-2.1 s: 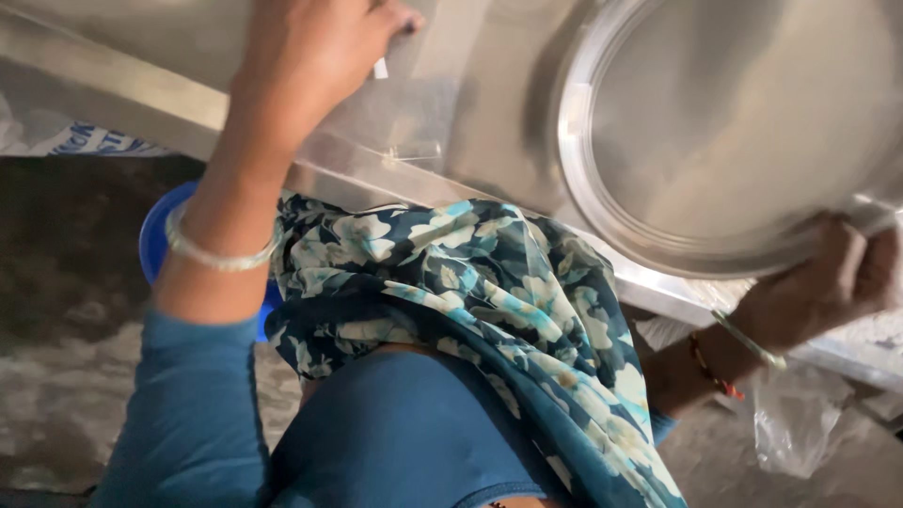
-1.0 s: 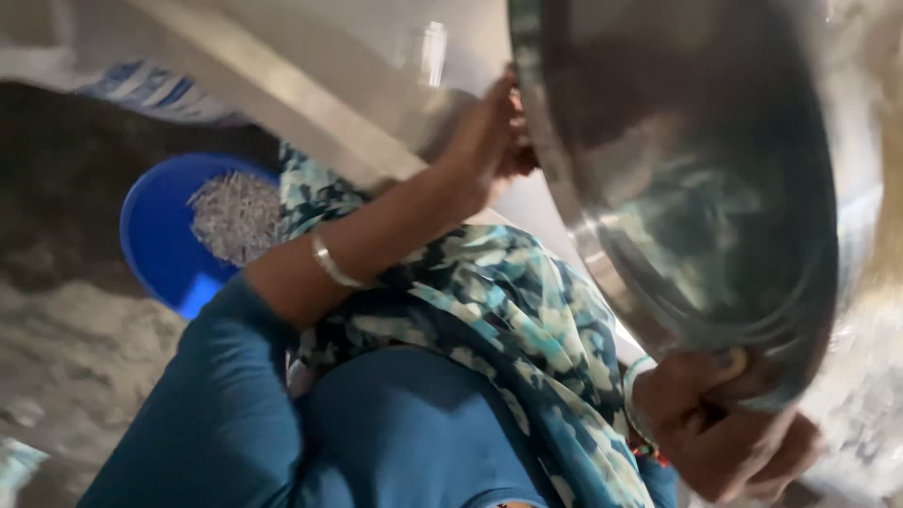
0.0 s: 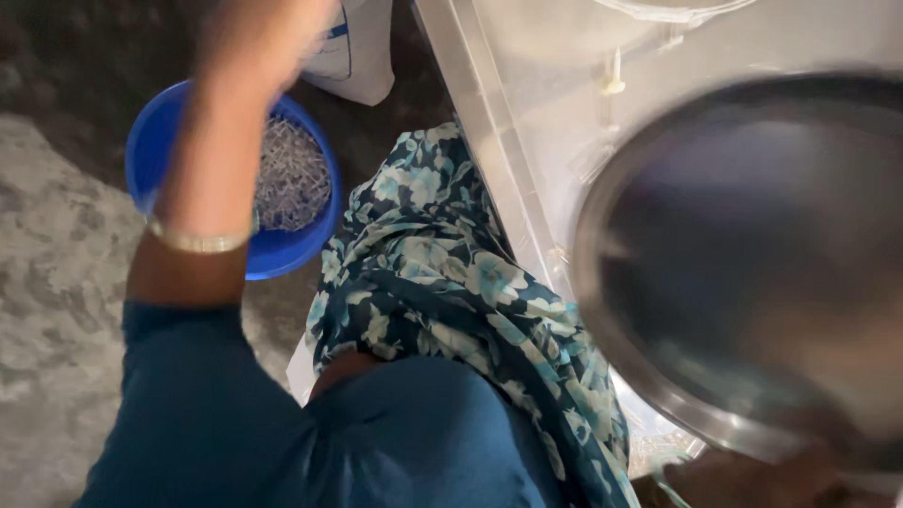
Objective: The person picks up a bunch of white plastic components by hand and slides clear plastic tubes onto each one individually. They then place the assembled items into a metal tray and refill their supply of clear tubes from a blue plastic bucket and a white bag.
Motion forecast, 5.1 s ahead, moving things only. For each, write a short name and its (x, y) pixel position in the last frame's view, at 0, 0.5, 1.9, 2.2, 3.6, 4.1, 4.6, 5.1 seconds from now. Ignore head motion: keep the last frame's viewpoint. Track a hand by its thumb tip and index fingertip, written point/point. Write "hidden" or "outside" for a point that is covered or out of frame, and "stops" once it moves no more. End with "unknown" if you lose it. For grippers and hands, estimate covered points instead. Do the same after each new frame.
round steel tray: (776, 268) (198, 91) hidden hidden hidden outside outside outside
left hand: (437, 38)/(449, 12) (136, 81)/(142, 56) outside outside outside outside outside outside
right hand: (736, 354)/(754, 378) (515, 228)/(521, 189) (496, 182)/(514, 142) (496, 189)/(516, 149) (492, 184)/(514, 142) (494, 191)/(516, 147) stops

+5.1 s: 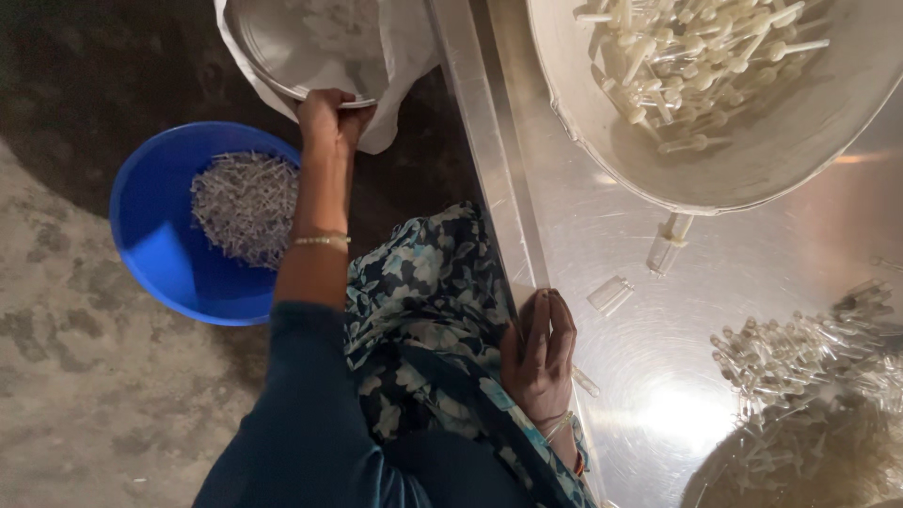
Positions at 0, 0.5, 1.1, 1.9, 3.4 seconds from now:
round steel tray: (310, 40) (293, 60) (278, 76) (266, 45) (602, 369)
left hand: (346, 90)/(337, 80) (338, 130)/(321, 98) (315, 159)/(308, 135) (305, 112)/(312, 108) (460, 368)/(484, 373)
right hand: (512, 325)/(541, 294) (511, 325)/(539, 293) (512, 326)/(540, 294) (515, 322)/(544, 291) (647, 491)/(674, 466)

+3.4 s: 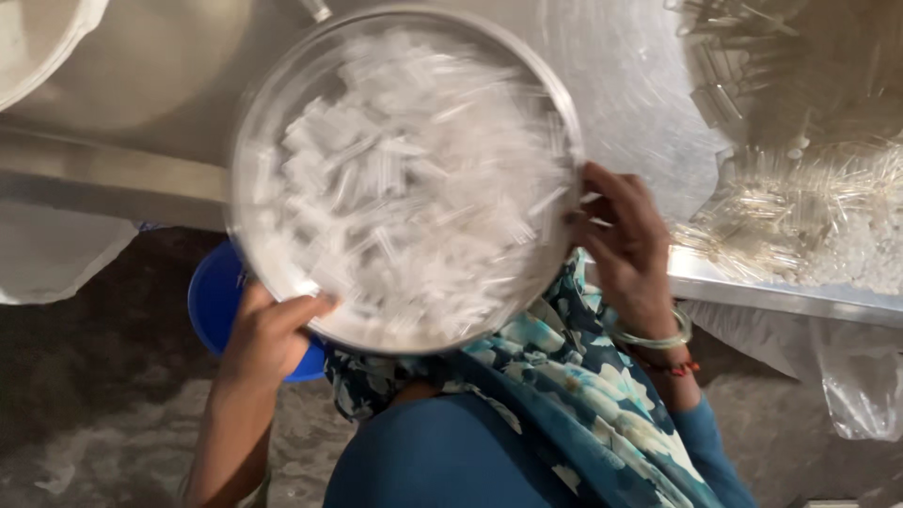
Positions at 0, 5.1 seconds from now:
round steel tray: (406, 181) (608, 81)
right hand: (573, 226)/(579, 170) (777, 112)/(787, 94)

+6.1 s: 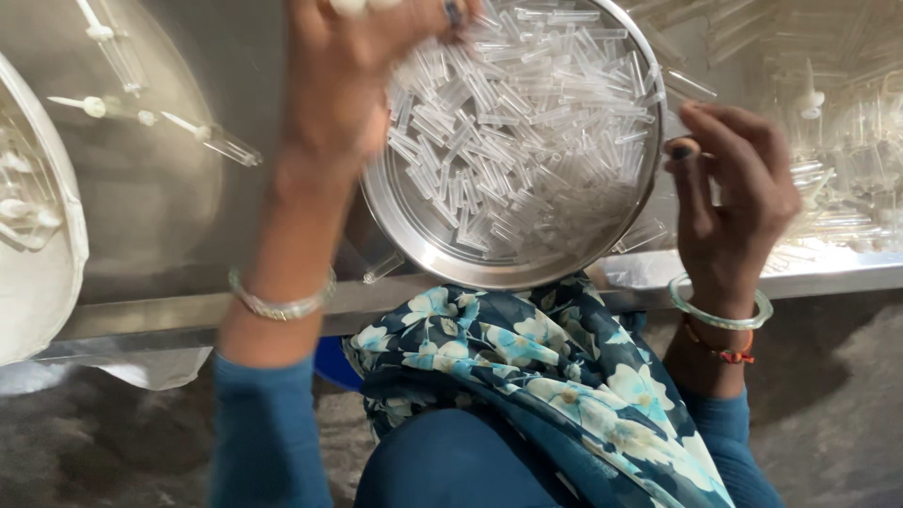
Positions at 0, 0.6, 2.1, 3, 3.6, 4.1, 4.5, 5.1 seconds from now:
bunch of white plastic components: (364, 7) (479, 171) (473, 321) (475, 330) (492, 354) (478, 339) (493, 347) (476, 342)
clear plastic tube: hidden hidden (516, 310) (509, 328) (519, 357) (512, 344) (518, 351) (507, 343)
clear plastic tube: hidden hidden hidden hidden (509, 342) (500, 319) (512, 328) (497, 319)
clear plastic tube: hidden hidden hidden hidden hidden (508, 238) (499, 339) (499, 328)
left hand: (450, 44)/(454, 32) (520, 213)/(511, 137) (507, 350)/(491, 293) (504, 355)/(488, 298) (516, 378)/(491, 286) (507, 370)/(475, 280) (509, 370)/(479, 278) (506, 369)/(467, 280)
right hand: (671, 136)/(678, 108) (495, 233)/(536, 161) (542, 302)/(540, 290) (526, 232)/(514, 214) (525, 346)/(509, 335) (525, 237)/(520, 231) (517, 340)/(523, 329) (485, 243)/(490, 233)

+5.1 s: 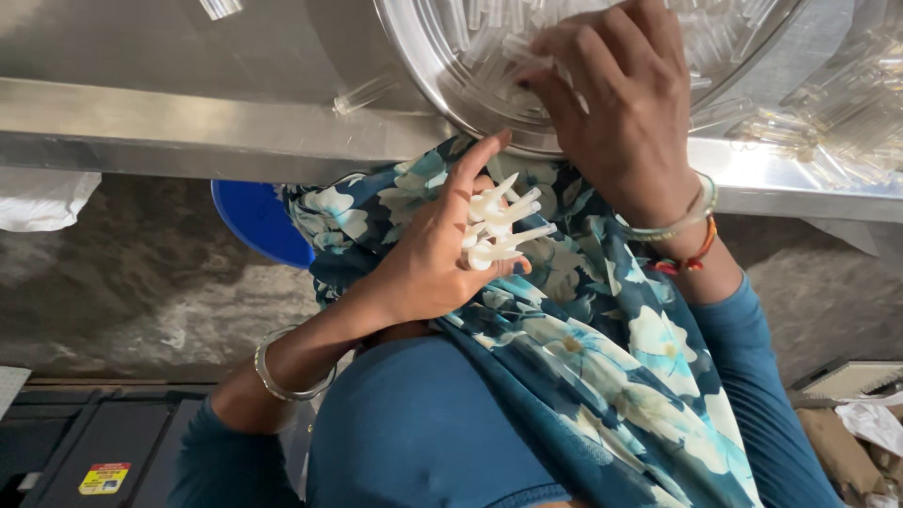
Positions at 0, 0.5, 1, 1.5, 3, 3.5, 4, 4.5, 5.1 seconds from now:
bunch of white plastic components: (491, 226) (495, 232) (508, 252) (492, 235) (484, 214) (479, 216) (480, 212) (494, 220) (486, 214)
clear plastic tube: (535, 233) (539, 239) (544, 248) (536, 242) (520, 230) (513, 230) (523, 223) stops
clear plastic tube: (526, 212) (532, 221) (544, 259) (530, 221) hidden hidden hidden hidden hidden
clear plastic tube: (525, 52) (547, 171) (532, 216) (516, 189) (505, 173) (492, 173) (494, 169) stops
clear plastic tube: hidden hidden hidden hidden hidden hidden (564, 106) (508, 243) hidden
left hand: (519, 265)/(499, 133) (517, 266)/(506, 131) (500, 268)/(507, 144) (517, 272)/(495, 126) (514, 268)/(493, 116) (512, 260)/(479, 125) (512, 257)/(479, 121) (509, 252)/(483, 130) (508, 249)/(475, 125)
right hand: (537, 81)/(557, 61) (581, 174)/(574, 148) (552, 209)/(558, 197) (562, 162)/(560, 134) (562, 240)/(558, 221) (537, 218)/(535, 201) (568, 107)/(553, 72) (524, 258)/(525, 224) (575, 72)/(575, 56)

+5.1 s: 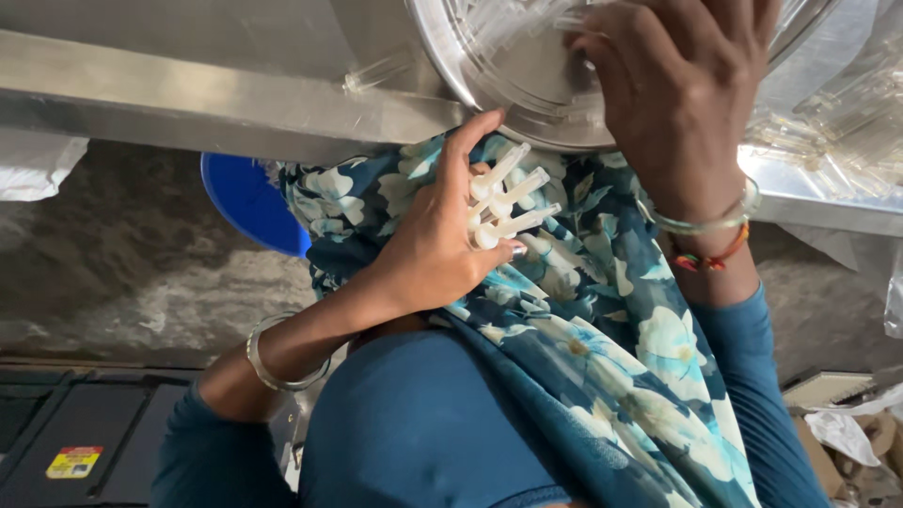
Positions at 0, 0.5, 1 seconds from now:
bunch of white plastic components: (497, 206) (510, 213) (518, 233)
clear plastic tube: (539, 214) (538, 237) hidden
clear plastic tube: (512, 158) (528, 175) hidden
clear plastic tube: (571, 24) (537, 199) hidden
right hand: (599, 64)/(601, 47) (577, 218)/(575, 190) (542, 259)/(532, 219)

